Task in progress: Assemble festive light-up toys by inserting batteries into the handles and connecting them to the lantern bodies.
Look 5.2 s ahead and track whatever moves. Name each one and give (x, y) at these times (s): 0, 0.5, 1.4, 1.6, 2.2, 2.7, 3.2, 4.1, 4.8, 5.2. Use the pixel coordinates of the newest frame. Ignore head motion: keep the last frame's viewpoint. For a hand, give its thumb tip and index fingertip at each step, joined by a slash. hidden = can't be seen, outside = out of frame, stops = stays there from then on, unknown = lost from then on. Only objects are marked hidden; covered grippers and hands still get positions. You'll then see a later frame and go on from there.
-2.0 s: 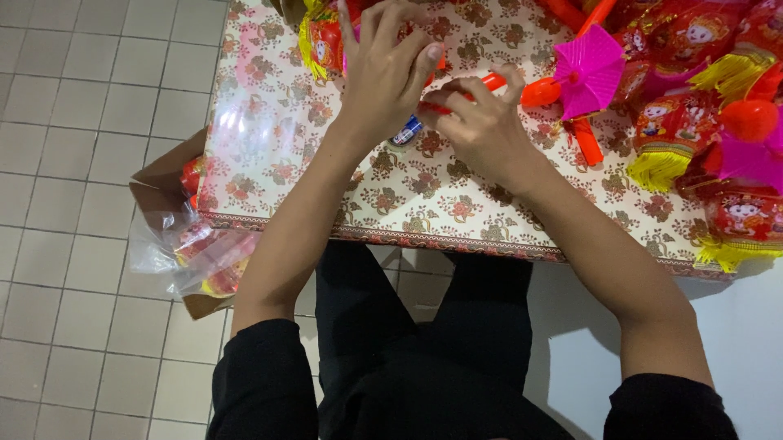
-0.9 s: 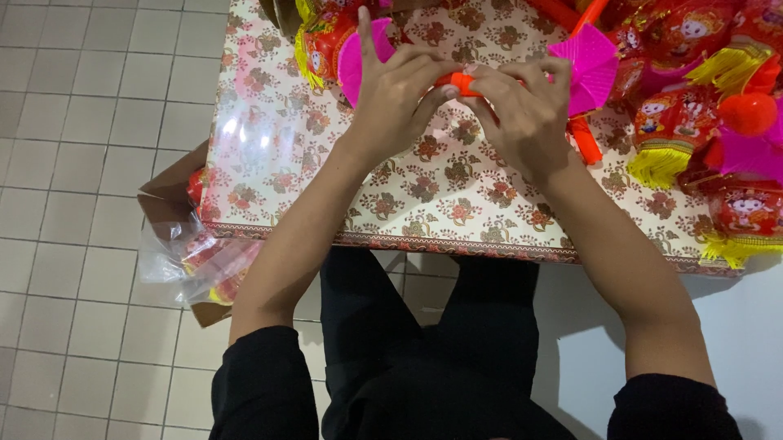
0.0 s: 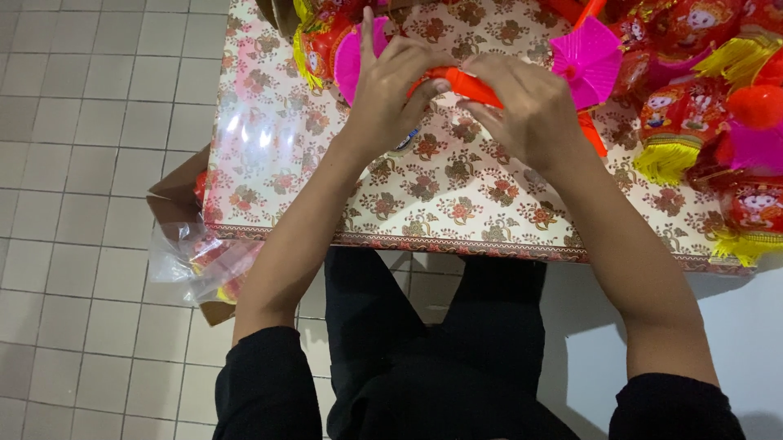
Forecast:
red lantern with pink roof: (328, 54) (328, 54) (328, 54) (328, 54) (328, 54) (328, 54) (328, 54) (379, 39) (430, 49) (423, 46)
orange tube handle: (482, 90) (490, 88) (491, 72) (489, 73) (490, 69) (482, 77) (470, 81) (488, 45) (499, 41) (482, 29)
left hand: (452, 79)/(455, 65) (454, 83)/(459, 66) (446, 72)/(445, 54) (444, 69)/(444, 53) (444, 69)/(444, 49) (450, 73)/(451, 58) (442, 56)/(446, 52) (402, 45)/(363, 3) (460, 79)/(410, 10) (447, 65)/(402, 10)
right hand: (458, 105)/(469, 63) (457, 107)/(480, 63) (477, 83)/(506, 42) (508, 51)/(511, 41) (473, 86)/(503, 44) (469, 91)/(475, 54) (482, 77)/(484, 112) (481, 70)/(497, 37) (454, 104)/(480, 65) (457, 91)/(465, 82)

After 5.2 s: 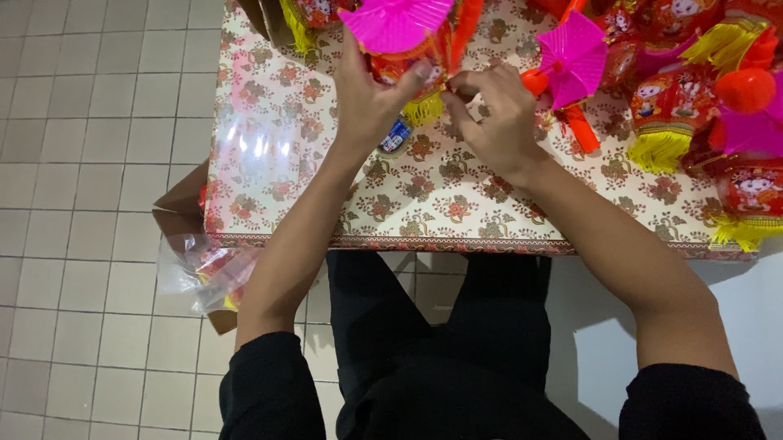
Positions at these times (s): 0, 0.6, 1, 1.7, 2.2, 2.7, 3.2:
red lantern with pink roof: (406, 51) (415, 58) (409, 58) (409, 64) (412, 68) (387, 58) (393, 84)
orange tube handle: (465, 31) (474, 49) (473, 43) (501, 35) (504, 37) (465, 63) (421, 147)
left hand: (432, 68)/(385, 16) (414, 67)/(402, 37) (404, 63)/(394, 30) (381, 57)/(382, 8) (383, 58)/(389, 8) (332, 41)/(379, 23) (333, 56)/(378, 41)
right hand: (445, 93)/(452, 84) (464, 76)/(472, 43) (450, 95)/(452, 101) (458, 80)/(469, 36) (467, 78)/(462, 49) (434, 125)/(436, 128) (457, 91)/(445, 80)

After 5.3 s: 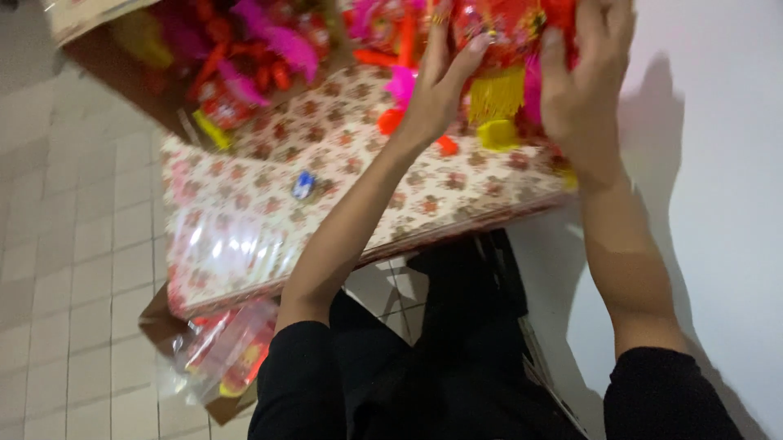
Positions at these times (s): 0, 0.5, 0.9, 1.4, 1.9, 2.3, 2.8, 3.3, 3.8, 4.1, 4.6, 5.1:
red lantern with pink roof: (508, 31) (550, 2) outside outside outside outside outside outside outside outside outside hidden
red lantern with pink roof: (225, 105) (225, 105) (225, 105) (225, 105) (225, 105) (225, 105) (239, 56) (269, 75) (209, 77) (237, 98) (248, 103) (233, 113)
orange tube handle: hidden hidden hidden hidden hidden hidden (296, 19) (328, 57) (357, 90) (361, 86) (357, 92) (356, 101)
small orange handle cap: hidden hidden hidden hidden hidden hidden hidden hidden (318, 92) (326, 94) (324, 98) (326, 107)
left hand: (477, 43)/outside (532, 5)/outside (544, 8)/outside (518, 4)/outside (406, 31)/(402, 31) (293, 53)/(234, 6) (263, 75)/(222, 29) (247, 85)/(244, 50) (181, 65)/(186, 57) (221, 83)/(220, 82) (233, 71)/(217, 61) (338, 110)/(327, 94)

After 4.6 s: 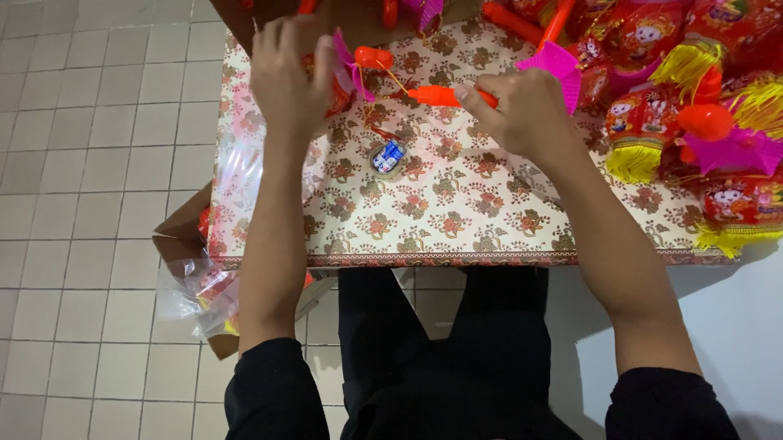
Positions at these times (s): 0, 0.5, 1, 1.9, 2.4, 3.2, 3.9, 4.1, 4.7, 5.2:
red lantern with pink roof: (335, 81) (312, 84) stops
orange tube handle: (458, 97) (453, 105) (459, 101) (450, 108) (453, 111) (444, 110) (442, 117) (442, 118) (442, 114) (456, 105)
small orange handle cap: (420, 94) (419, 105) (417, 102) (419, 106) (419, 108) (417, 107) (416, 115) (415, 112) (418, 115) (410, 103)
left hand: (330, 40)/(314, 23) (432, 113)/(425, 92) (426, 110)/(418, 96) (433, 112)/(426, 92) (433, 113)/(423, 100) (428, 109)/(423, 97) (419, 109)/(411, 110) (416, 105)/(412, 109) (420, 104)/(404, 114) (417, 111)/(415, 93)
right hand: (462, 90)/(494, 119) (457, 96)/(480, 120) (443, 117)/(462, 91) (439, 114)/(441, 91) (437, 117)/(446, 94) (434, 115)/(436, 94) (450, 124)/(442, 103) (428, 125)/(432, 94) (438, 118)/(436, 99) (441, 112)/(453, 87)

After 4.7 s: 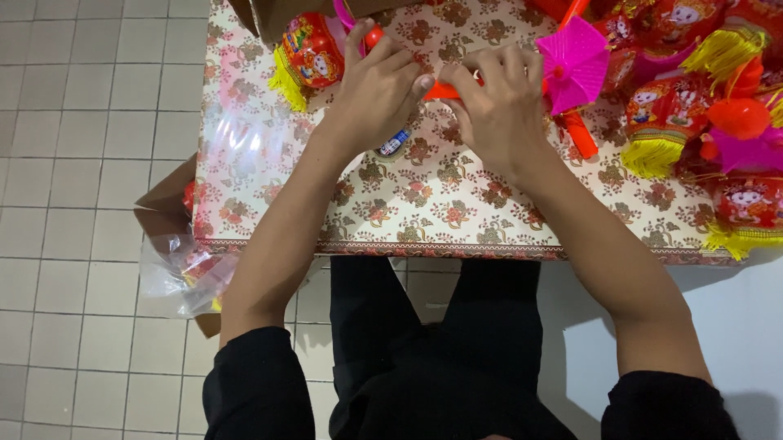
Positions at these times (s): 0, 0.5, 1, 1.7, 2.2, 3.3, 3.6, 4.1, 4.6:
orange tube handle: (453, 89) (468, 80) (452, 98) (389, 34) (391, 51) (409, 76) (413, 84) (419, 85) (431, 130)
small orange handle cap: (427, 89) (418, 74) (418, 74) (418, 74) (418, 74) hidden hidden hidden hidden
blue and white battery: (393, 143) (393, 143) (393, 143) (393, 143) (414, 102) (460, 68) (449, 75) (436, 77) (445, 70)
left hand: (430, 76)/(410, 87) (425, 85)/(424, 64) (450, 105)/(456, 75) (404, 47)/(397, 27) (402, 60)/(399, 40) (406, 87)/(413, 83) (414, 93)/(425, 76) (440, 95)/(440, 73) (430, 64)/(442, 63)
right hand: (448, 93)/(448, 71) (452, 86)/(467, 60) (431, 108)/(456, 77) (397, 131)/(394, 111) (429, 97)/(428, 88) (479, 62)/(479, 50) (465, 71)/(478, 59) (445, 86)/(447, 75) (437, 86)/(436, 71)

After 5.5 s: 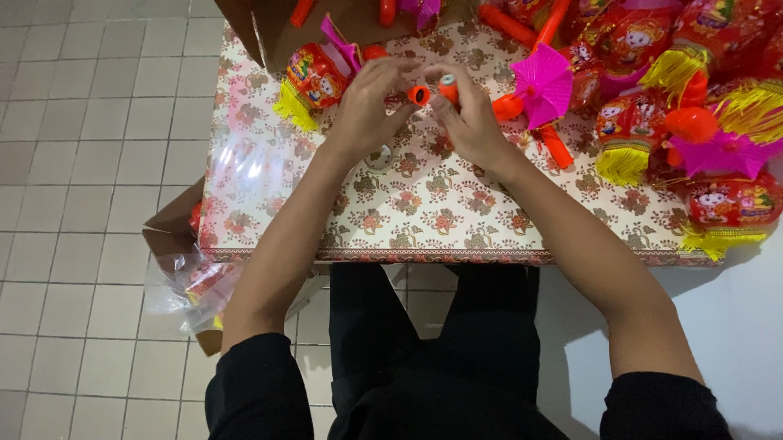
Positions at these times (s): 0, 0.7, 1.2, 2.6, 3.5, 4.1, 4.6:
orange tube handle: (449, 94) (445, 102) (438, 110) (453, 80) (445, 82) (440, 106) (441, 118)
small orange handle cap: (420, 95) (415, 100) (416, 108) (396, 85) (394, 82) (404, 97) (410, 105)
left hand: (414, 103)/(410, 92) (416, 107)/(424, 91) (419, 116)/(426, 103) (415, 92)/(412, 73) (411, 93)/(408, 72) (413, 103)/(415, 89) (419, 111)/(421, 99)
right hand: (431, 96)/(424, 74) (435, 117)/(440, 87) (432, 116)/(434, 98) (481, 50)/(474, 53) (466, 67)/(465, 89) (446, 91)/(443, 127) (437, 104)/(431, 130)

